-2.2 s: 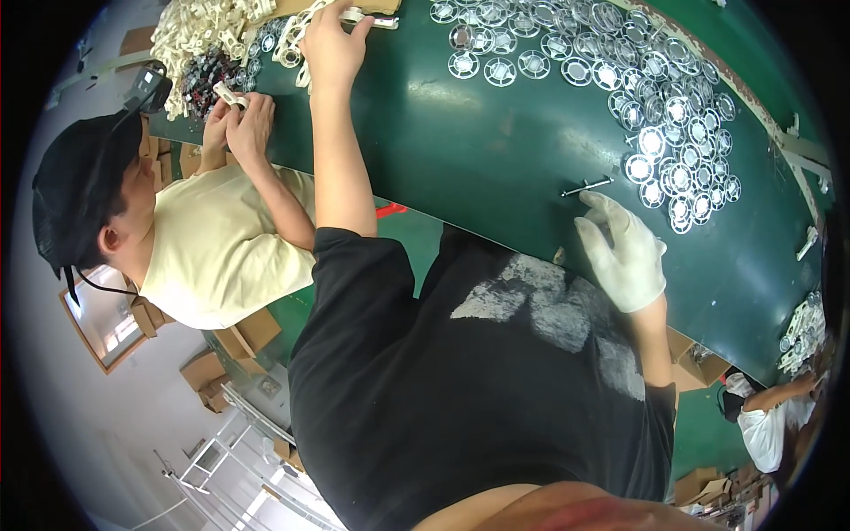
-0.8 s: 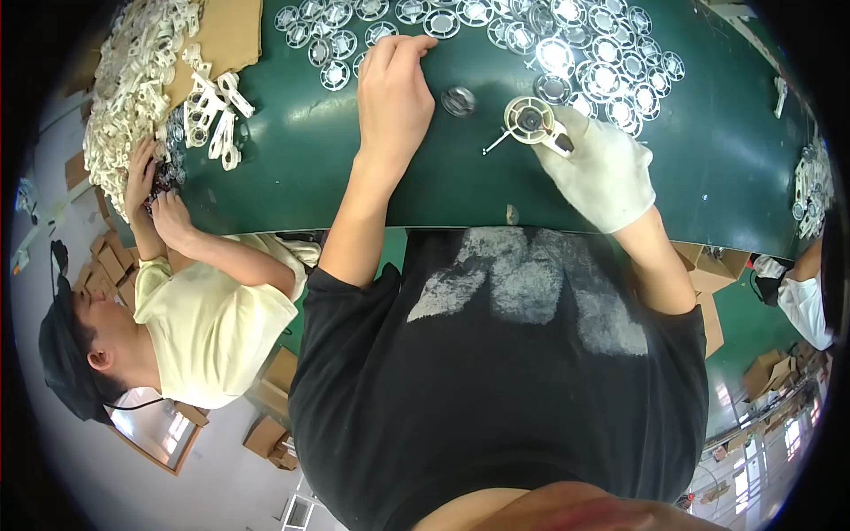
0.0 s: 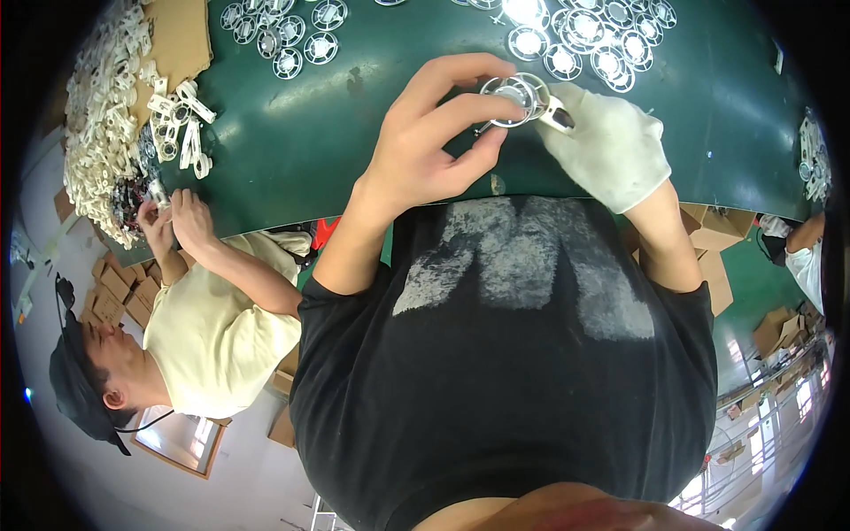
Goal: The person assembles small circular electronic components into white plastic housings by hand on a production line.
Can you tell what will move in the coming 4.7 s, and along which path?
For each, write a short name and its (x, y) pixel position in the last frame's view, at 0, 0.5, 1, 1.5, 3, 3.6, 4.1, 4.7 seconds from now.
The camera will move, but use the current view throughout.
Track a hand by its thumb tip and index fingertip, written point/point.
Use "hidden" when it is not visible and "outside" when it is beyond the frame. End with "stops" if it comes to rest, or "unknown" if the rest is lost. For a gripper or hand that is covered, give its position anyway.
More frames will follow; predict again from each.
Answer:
white plastic housing: (542, 106) (533, 113) (527, 110) (521, 122) hidden hidden hidden hidden
white plastic housing: hidden hidden hidden hidden (179, 112) (487, 59) (524, 90) (511, 108)
round chrome grille: (287, 62) (287, 62) (287, 62) (287, 62) (287, 62) (287, 62) (338, 50) (477, 102)
left hand: (494, 121)/(513, 103) (509, 134)/(525, 93) (516, 127)/(512, 70) (512, 139)/(514, 79) (203, 73)/(185, 81) (475, 70)/(447, 69) (336, 50)/(328, 39) (490, 107)/(489, 61)
right hand: (544, 113)/(554, 100) (535, 118)/(544, 101) (532, 121)/(534, 95) (518, 143)/(524, 137) (506, 151)/(492, 116) (500, 82)/(494, 40) (519, 109)/(507, 66) (507, 112)/(497, 75)

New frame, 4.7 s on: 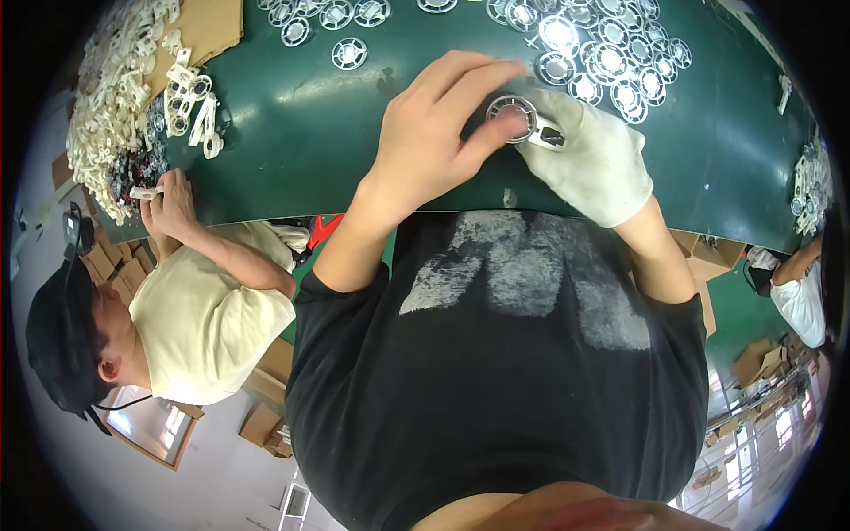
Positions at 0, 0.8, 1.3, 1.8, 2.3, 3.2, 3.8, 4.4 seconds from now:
round chrome grille: (511, 118) (528, 146) (531, 139) hidden hidden hidden hidden hidden
white plastic housing: hidden hidden hidden hidden (216, 83) (559, 95) (546, 102) (540, 119)
round chrome grille: (349, 53) (349, 53) (349, 53) (349, 53) (349, 53) (369, 55) (419, 81) (516, 106)
left hand: (517, 124)/(523, 82) (535, 164)/(538, 106) (544, 141)/(556, 103) outside (228, 85)/(201, 93) (383, 63)/(368, 46) (432, 80)/(405, 53) (526, 137)/(524, 81)
right hand: (530, 131)/(524, 95) (528, 158)/(529, 153) (516, 137)/(516, 114) (544, 136)/(537, 95) (524, 136)/(517, 104) (544, 105)/(555, 95) (542, 115)/(550, 103) (541, 133)/(542, 116)

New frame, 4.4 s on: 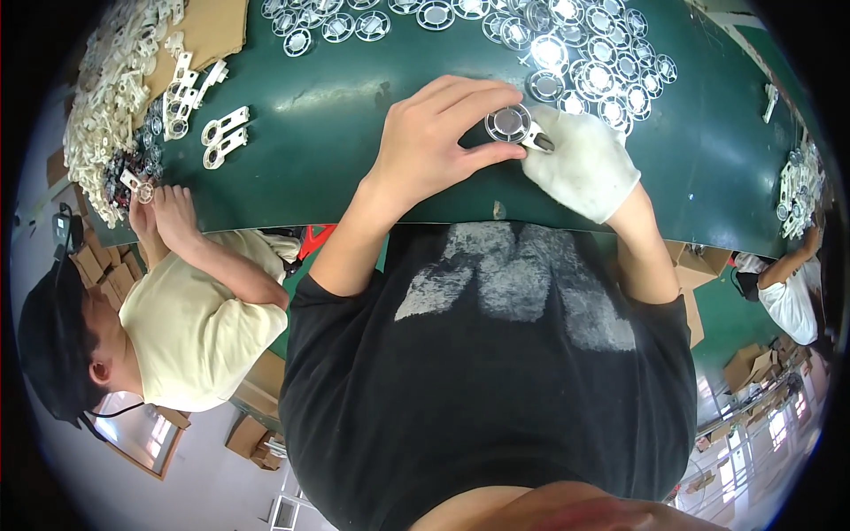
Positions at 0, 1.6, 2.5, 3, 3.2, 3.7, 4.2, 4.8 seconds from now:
white plastic housing: (226, 125) (226, 125) (508, 93) (556, 114) (554, 126) (561, 142) (569, 145) (537, 111)
round chrome grille: (434, 15) (434, 15) (434, 15) (453, 66) (531, 116) (530, 131) (543, 151) outside
left hand: (516, 151)/(516, 98) outside (509, 79)/(506, 38) (463, 90)/(456, 63) (509, 139)/(523, 99) (523, 151)/(528, 119) (520, 157)/(542, 134) (537, 119)/(547, 96)
right hand: (530, 147)/(532, 131) (524, 154)/(519, 114) (519, 114)/(532, 76) (553, 134)/(559, 124) (553, 145)/(549, 134) (540, 157)/(535, 144) (520, 160)/(532, 175) (515, 139)/(529, 107)

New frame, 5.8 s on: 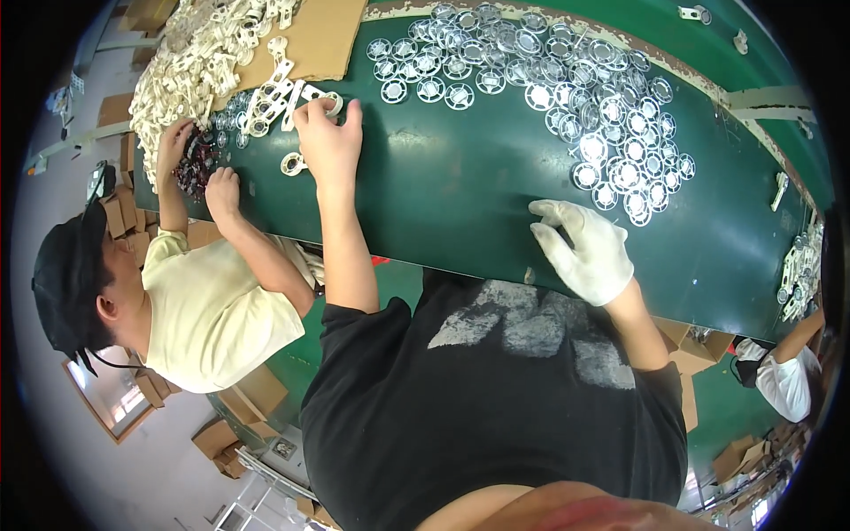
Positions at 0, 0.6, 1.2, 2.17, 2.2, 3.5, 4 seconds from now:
white plastic housing: (320, 100) (552, 208) (565, 205) (563, 210) (565, 211) (556, 123) hidden
round chrome grille: (458, 97) (458, 97) (473, 135) (550, 198) (553, 200) hidden hidden
white plastic housing: (295, 163) (295, 163) (295, 163) (295, 163) (295, 163) (295, 163) (316, 159)
left hand: (350, 105)/(333, 111) (515, 198)/(522, 173) (478, 152)/(481, 127) (535, 215)/(551, 169) (540, 218)/(557, 174) (521, 85)/(525, 80) (294, 139)/(286, 117)
right hand: (541, 232)/(540, 208) (555, 220)/(557, 195) (565, 214)/(573, 199) (569, 211)/(571, 197) (568, 212)/(571, 196) (561, 217)/(579, 180) (559, 226)/(555, 204)

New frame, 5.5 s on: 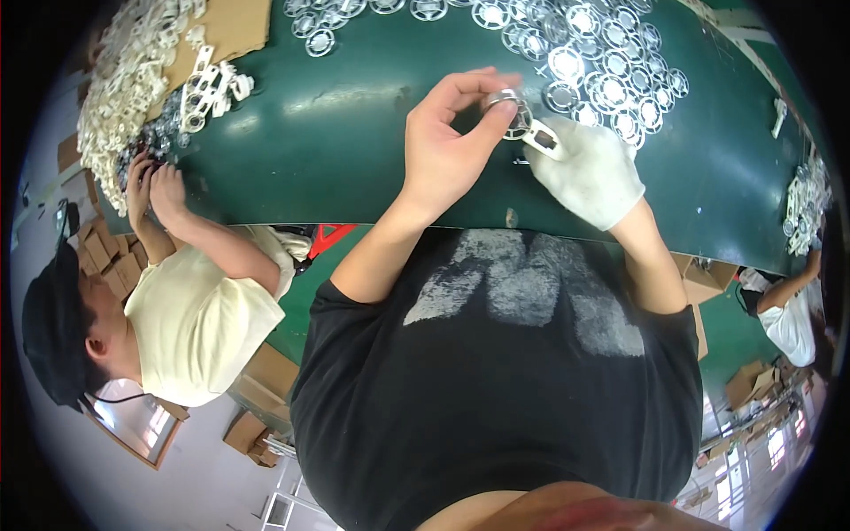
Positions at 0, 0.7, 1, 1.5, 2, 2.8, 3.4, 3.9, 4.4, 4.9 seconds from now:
white plastic housing: (531, 131) (528, 133) (532, 135) (528, 146) (533, 145) (534, 150) outside hidden hidden hidden
round chrome grille: (502, 108) (481, 112) (512, 121) (507, 133) (511, 130) (533, 163) hidden hidden hidden hidden
white plastic housing: hidden hidden hidden hidden hidden hidden hidden (220, 86) (518, 146) (538, 133)
round chrome grille: (320, 41) (320, 41) (320, 41) (320, 41) (320, 41) (320, 41) (320, 41) (320, 41) (320, 41) (356, 64)
left hand: (505, 105)/(498, 86) (489, 89)/(508, 83) (510, 108)/(522, 103) (517, 154)/(506, 85) (530, 162)/(512, 105) (543, 209)/(561, 133) outside (233, 85)/(213, 69) (479, 139)/(508, 108) (380, 66)/(355, 56)
right hand: (536, 146)/(542, 145) (528, 147)/(535, 145) (530, 147)/(536, 143) (529, 158)/(533, 153) (538, 159)/(543, 150) (512, 172)/(510, 173) (535, 169)/(545, 120) (528, 180)/(524, 150) (509, 160)/(520, 122) (531, 152)/(545, 139)

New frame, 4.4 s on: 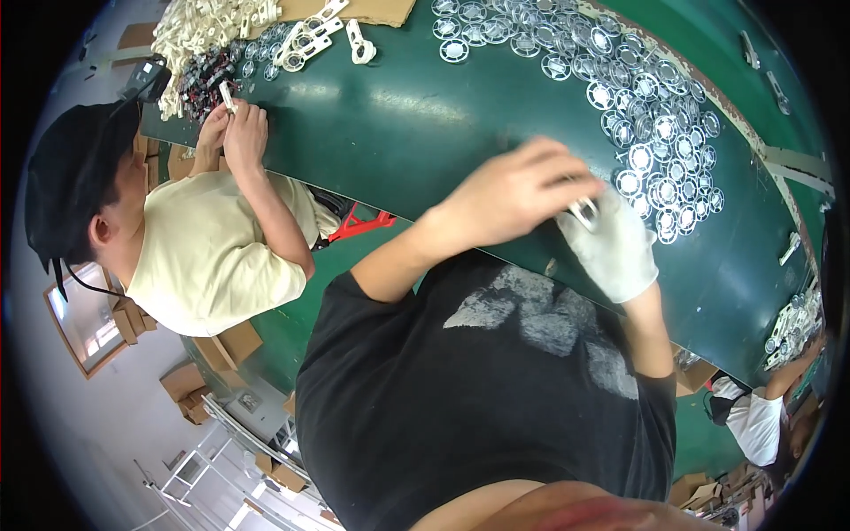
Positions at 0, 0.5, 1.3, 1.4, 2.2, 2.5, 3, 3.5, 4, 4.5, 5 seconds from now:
white plastic housing: (580, 208) (594, 204) (600, 219) (601, 218) (599, 203) (605, 184) hidden hidden hidden hidden hidden
round chrome grille: (454, 50) (468, 84) (591, 203) (592, 202) (595, 210) (605, 158) hidden hidden hidden hidden hidden
white plastic housing: (359, 44) (359, 44) (359, 44) (359, 44) (359, 44) (359, 44) (358, 45) (358, 46) (443, 92) (612, 206) (619, 214)
round chrome grille: (556, 66) (556, 66) (556, 66) (556, 66) (556, 66) (556, 66) (556, 66) (556, 66) (556, 66) (553, 68) (538, 113)
white plastic housing: hidden hidden hidden hidden hidden hidden hidden (334, 50) (404, 79) stops
left hand: (553, 191)/(589, 175) (485, 95)/(469, 77) (582, 225)/(608, 188) (588, 225)/(609, 186) (599, 229)/(616, 189) (601, 140)/(609, 129) outside (363, 50)/(346, 39) (427, 76)/(425, 61) (566, 110)/(569, 79) (551, 133)/(559, 103)
right hand: (567, 216)/(585, 189) (584, 217)/(596, 210) (598, 222)/(599, 205) (598, 222)/(600, 203) (577, 214)/(581, 194) (587, 207)/(610, 180) (593, 225)/(607, 195) (587, 225)/(597, 195) (575, 224)/(587, 191) (607, 220)/(589, 216) (610, 232)/(617, 203)

